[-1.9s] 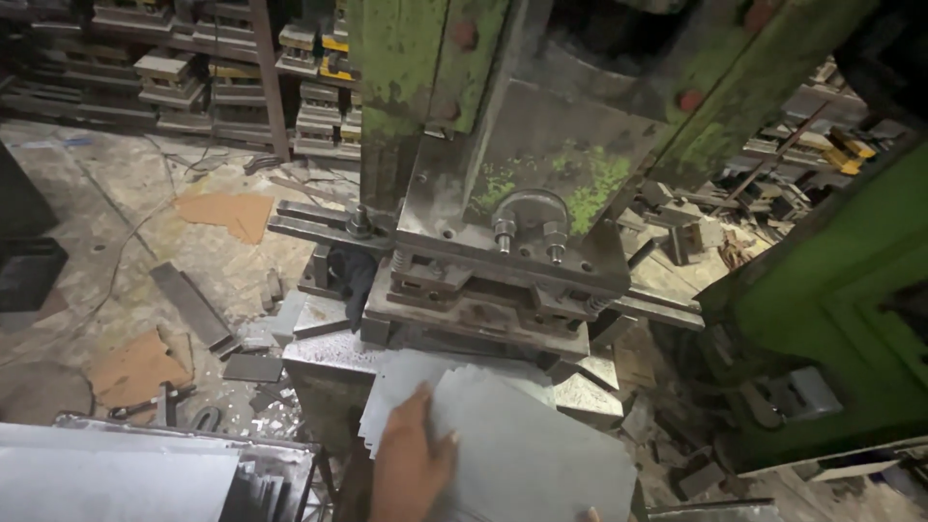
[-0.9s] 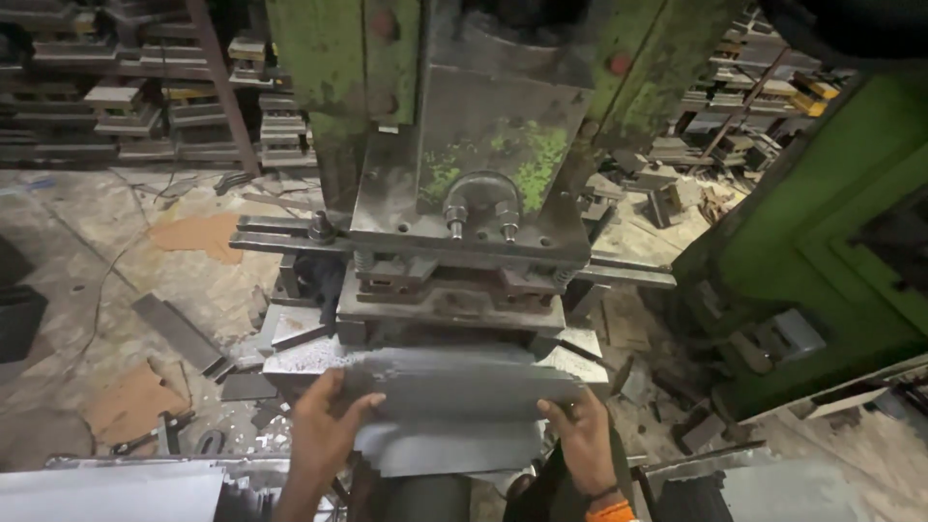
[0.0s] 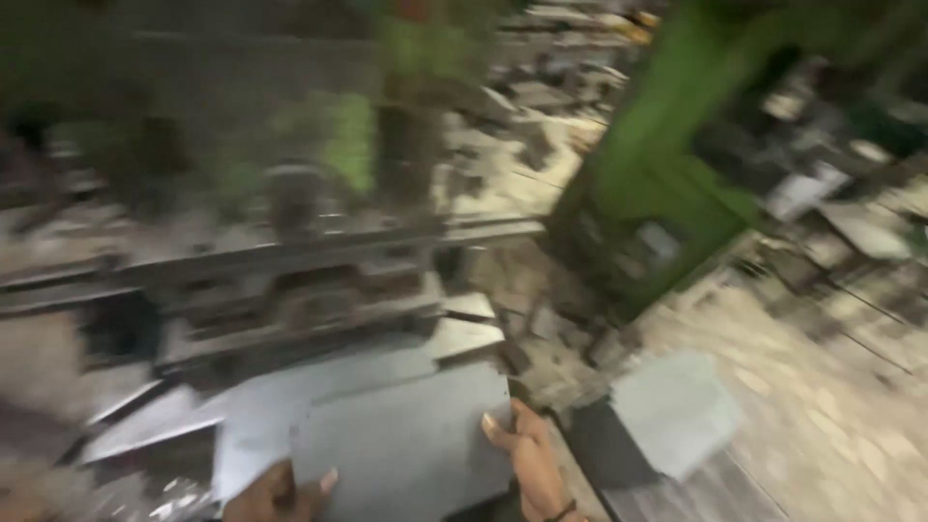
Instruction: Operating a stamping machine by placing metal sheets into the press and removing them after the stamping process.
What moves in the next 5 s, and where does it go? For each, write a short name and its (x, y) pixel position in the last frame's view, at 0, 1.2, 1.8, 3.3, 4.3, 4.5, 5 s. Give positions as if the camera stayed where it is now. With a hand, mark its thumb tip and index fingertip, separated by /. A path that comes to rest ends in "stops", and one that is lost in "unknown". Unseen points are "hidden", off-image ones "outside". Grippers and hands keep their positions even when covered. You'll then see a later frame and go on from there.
first bundle of notched metal sheets: (406, 452) (714, 419) (690, 403) stops
second bundle of notched metal sheets: (283, 409) (283, 409) (319, 429) (346, 482) (319, 399) (338, 396) (617, 403)
left hand: (333, 483)/(314, 465) (568, 432)/(566, 414) (252, 451)/(234, 446) unknown
right hand: (491, 425)/(489, 402) (642, 364)/(659, 344) (428, 393)/(439, 385) (464, 472)/(466, 450) (414, 374)/(427, 344) (418, 371)/(421, 349) (652, 365)/(649, 379)

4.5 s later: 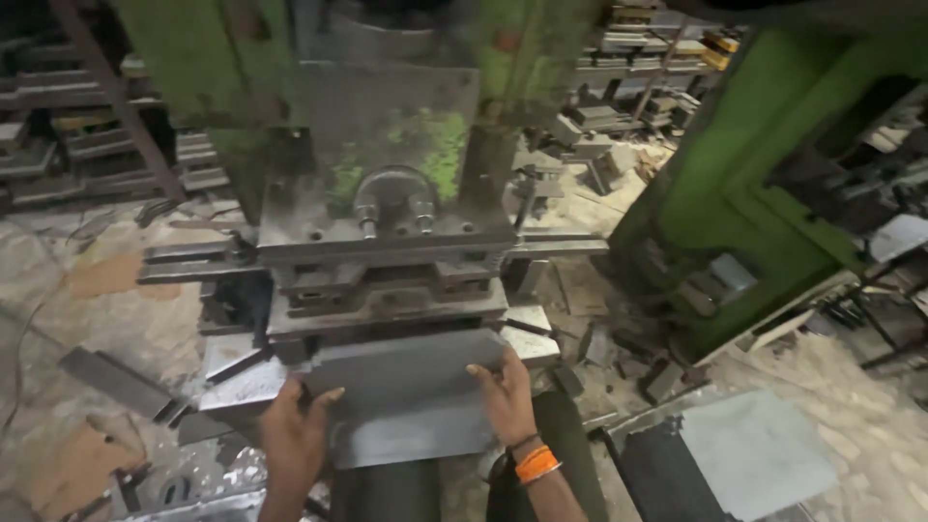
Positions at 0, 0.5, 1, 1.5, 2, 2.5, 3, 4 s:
second bundle of notched metal sheets: (410, 383) (652, 432) (737, 433) (740, 440) (738, 442) (739, 442) (749, 449) (751, 445)
third bundle of notched metal sheets: (415, 442) (415, 442) (415, 442) (415, 442) (415, 442) (415, 442) (415, 442) (403, 397)
left hand: (335, 402)/(321, 383) (578, 453)/(562, 457) (691, 470)/(683, 479) (713, 463)/(686, 447) (701, 439)/(678, 412) (715, 480)/(694, 490) (686, 447)/(647, 429) (318, 407)/(312, 405)
right hand: (475, 371)/(480, 350) (723, 398)/(717, 412) (771, 406)/(793, 418) (827, 455)/(834, 451) (804, 464)/(800, 480) (788, 401)/(786, 434) (737, 372)/(757, 359) (483, 380)/(506, 389)

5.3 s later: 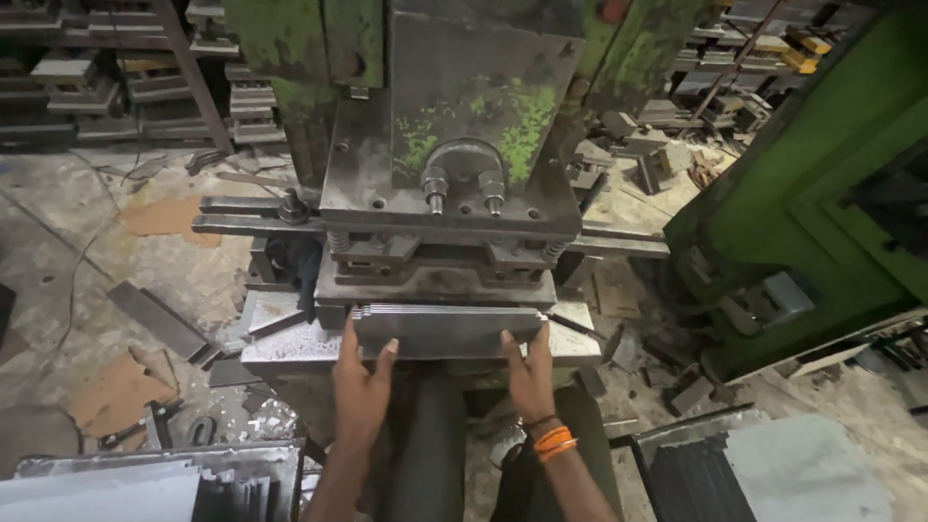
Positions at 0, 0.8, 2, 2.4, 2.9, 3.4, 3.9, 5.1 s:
third bundle of notched metal sheets: (447, 331) (812, 476) (853, 484) (788, 446) stops
left hand: (391, 347)/(357, 309) (712, 486)/(710, 487) (680, 466)/(655, 426) (420, 349)/(389, 314) (416, 323)/(399, 324) (420, 317)/(408, 317) (417, 286)/(407, 277) (420, 298)/(415, 299)
right hand: (504, 337)/(520, 313) (874, 449)/(872, 462) (762, 417)/(768, 400) (465, 339)/(499, 312) (458, 319)/(483, 307) (464, 314)/(475, 315) (469, 283)/(477, 286) (483, 309)/(490, 311)

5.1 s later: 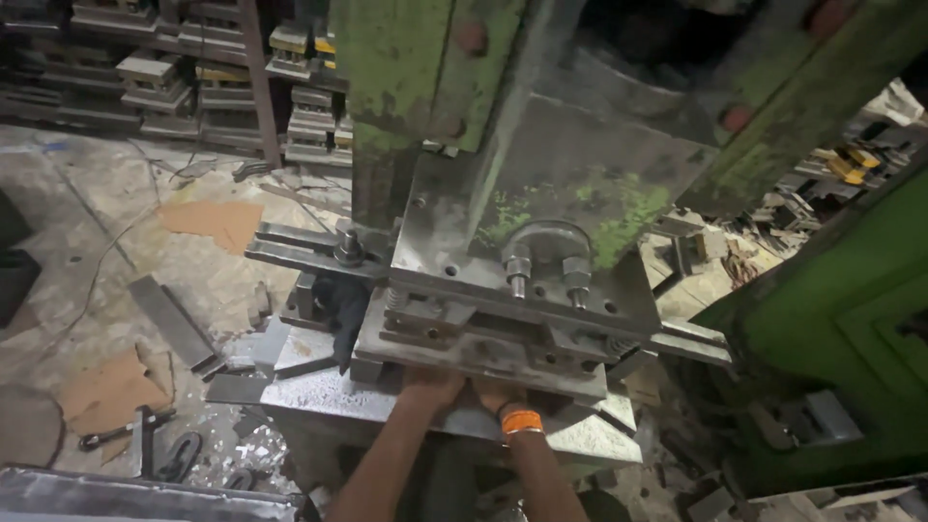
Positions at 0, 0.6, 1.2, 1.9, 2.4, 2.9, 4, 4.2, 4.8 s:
first single metal sheet: outside outside outside (377, 496) (513, 404) (515, 335) (518, 340) (508, 347) (504, 421)
left hand: (456, 372)/(449, 371) (445, 431)/(453, 390) outside outside (399, 407)/(432, 404) (434, 449)/(458, 449) (441, 482)/(466, 468) (439, 482)/(461, 467) (360, 496)/(399, 484)
right hand: (517, 390)/(523, 392) (454, 404)/(453, 379) outside (549, 463)/(488, 450) (526, 457)/(529, 462) (504, 347)/(504, 344) (510, 354)/(497, 366) (507, 352)/(493, 362) (513, 455)/(489, 460)

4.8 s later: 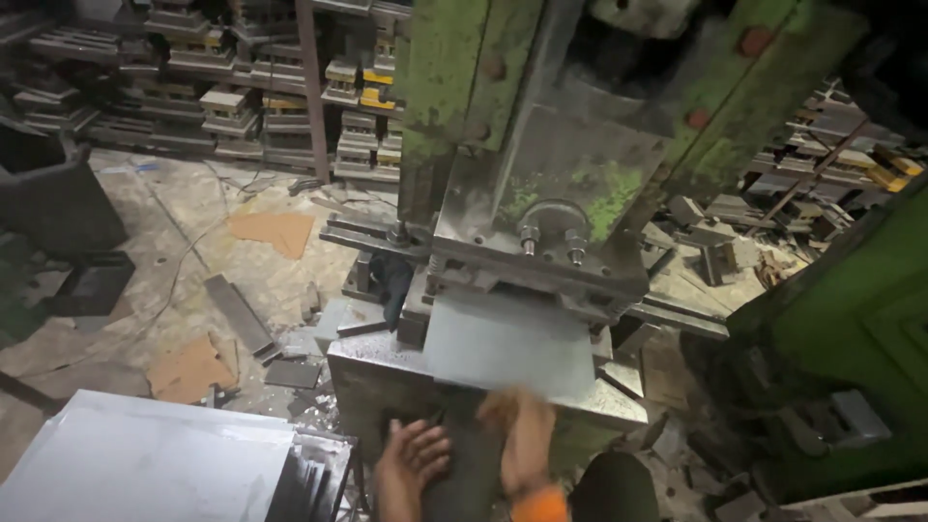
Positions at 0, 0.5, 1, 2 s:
first single metal sheet: (508, 345) (496, 374) (482, 406) (463, 405)
second single metal sheet: (152, 464) (152, 464) (152, 464) (192, 483)
left hand: (394, 424)/(426, 423) (365, 460)/(401, 457) (403, 466)/(409, 464) (174, 427)/(90, 409)
right hand: (517, 385)/(498, 391) (502, 402)/(490, 399) (488, 435)/(485, 472) (330, 477)/(320, 462)

